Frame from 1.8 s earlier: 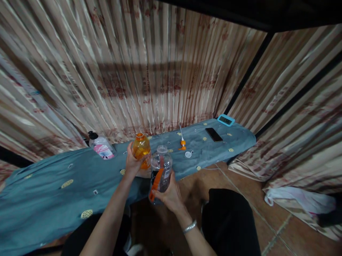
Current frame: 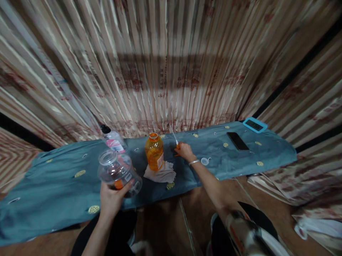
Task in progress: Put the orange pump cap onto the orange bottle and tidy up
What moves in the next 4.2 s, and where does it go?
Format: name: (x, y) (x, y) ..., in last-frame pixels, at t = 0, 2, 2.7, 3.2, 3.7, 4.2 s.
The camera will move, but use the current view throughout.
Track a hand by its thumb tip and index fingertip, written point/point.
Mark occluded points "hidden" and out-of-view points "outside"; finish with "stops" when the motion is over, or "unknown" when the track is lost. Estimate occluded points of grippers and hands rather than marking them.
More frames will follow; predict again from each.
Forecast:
large clear bottle with orange handle: (120, 173) (123, 161) stops
white tissue: (161, 174) (198, 141) (241, 157) (224, 168) stops
black smartphone: (238, 141) (238, 141) (238, 141) (238, 141) (236, 138) (215, 150)
right hand: (175, 149)/(178, 146) (200, 147)/(201, 143) (245, 162)/(241, 162) (230, 153)/(235, 149) (233, 144)/(244, 143) (217, 154)/(225, 149)

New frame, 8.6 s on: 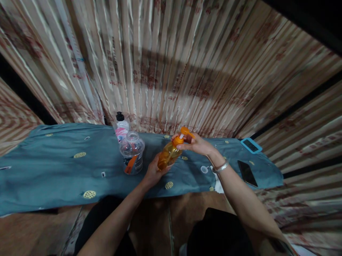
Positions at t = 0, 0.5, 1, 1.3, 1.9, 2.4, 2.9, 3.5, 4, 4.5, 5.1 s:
orange pump cap with tube: (182, 137) (183, 140) (183, 141) (183, 141) (184, 142) (184, 144) (186, 145) (186, 145) (178, 140) (170, 133) (170, 135)
white tissue: (218, 185) (218, 185) (218, 185) (218, 185) (218, 185) (218, 185) (218, 185) (218, 185) (218, 185) (218, 185) (204, 185)
small translucent bottle cap: (204, 169) (204, 169) (204, 169) (204, 169) (204, 169) (204, 169) (204, 169) (204, 169) (189, 171) (179, 173) (177, 174)
left hand: (170, 167)/(166, 153) (172, 171)/(167, 156) (172, 172)/(166, 157) (171, 173)/(166, 157) (171, 173)/(166, 157) (171, 173)/(166, 158) (172, 174)/(167, 158) (172, 172)/(166, 158) (171, 170)/(164, 157) (167, 162)/(158, 150) (166, 165)/(157, 150)
right hand: (175, 150)/(174, 141) (174, 152)/(176, 148) (177, 151)/(177, 146) (176, 154)/(175, 146) (173, 151)/(179, 144) (175, 154)/(174, 142) (175, 151)/(177, 147) (177, 150)/(178, 150) (193, 160)/(198, 154) (180, 172)/(184, 163) (195, 179)/(191, 175)

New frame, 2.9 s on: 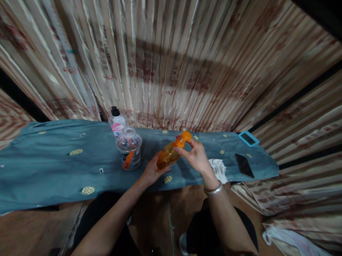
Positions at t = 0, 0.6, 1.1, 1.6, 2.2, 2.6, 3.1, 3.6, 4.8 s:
orange bottle: (168, 155) (169, 155) (167, 151) (161, 146) (161, 147) (159, 148) (162, 147) (162, 148) (159, 154)
orange pump cap with tube: (183, 139) (184, 139) (176, 134) (168, 128) (168, 129) (166, 129) (170, 129) (170, 129) (173, 126)
white tissue: (219, 170) (219, 170) (219, 170) (219, 170) (204, 178) (210, 146) (208, 159) (204, 178) (204, 178)
small translucent bottle cap: (202, 163) (202, 163) (187, 165) (177, 167) (176, 168) (176, 168) (176, 168) (175, 167) (131, 121)
left hand: (170, 168)/(165, 153) (170, 167)/(164, 153) (169, 165)/(162, 152) (165, 157)/(156, 146) (164, 160)/(155, 145) (164, 158)/(156, 145) (164, 159)/(156, 145) (165, 161)/(154, 143) (139, 152)/(120, 135)
right hand: (172, 145)/(175, 141) (174, 144)/(175, 144) (191, 154)/(196, 148) (179, 167)/(182, 157) (193, 173)/(189, 169) (170, 153)/(170, 141) (205, 168)/(204, 159) (172, 170)/(176, 161) (135, 128)/(133, 131)

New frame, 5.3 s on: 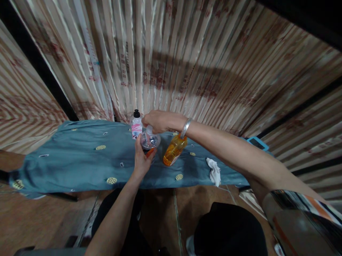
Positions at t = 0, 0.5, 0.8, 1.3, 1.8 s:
right hand: (155, 131)/(146, 128) (144, 132)/(151, 124) (151, 131)/(149, 123) (149, 132)/(149, 129) (146, 131)/(147, 129)

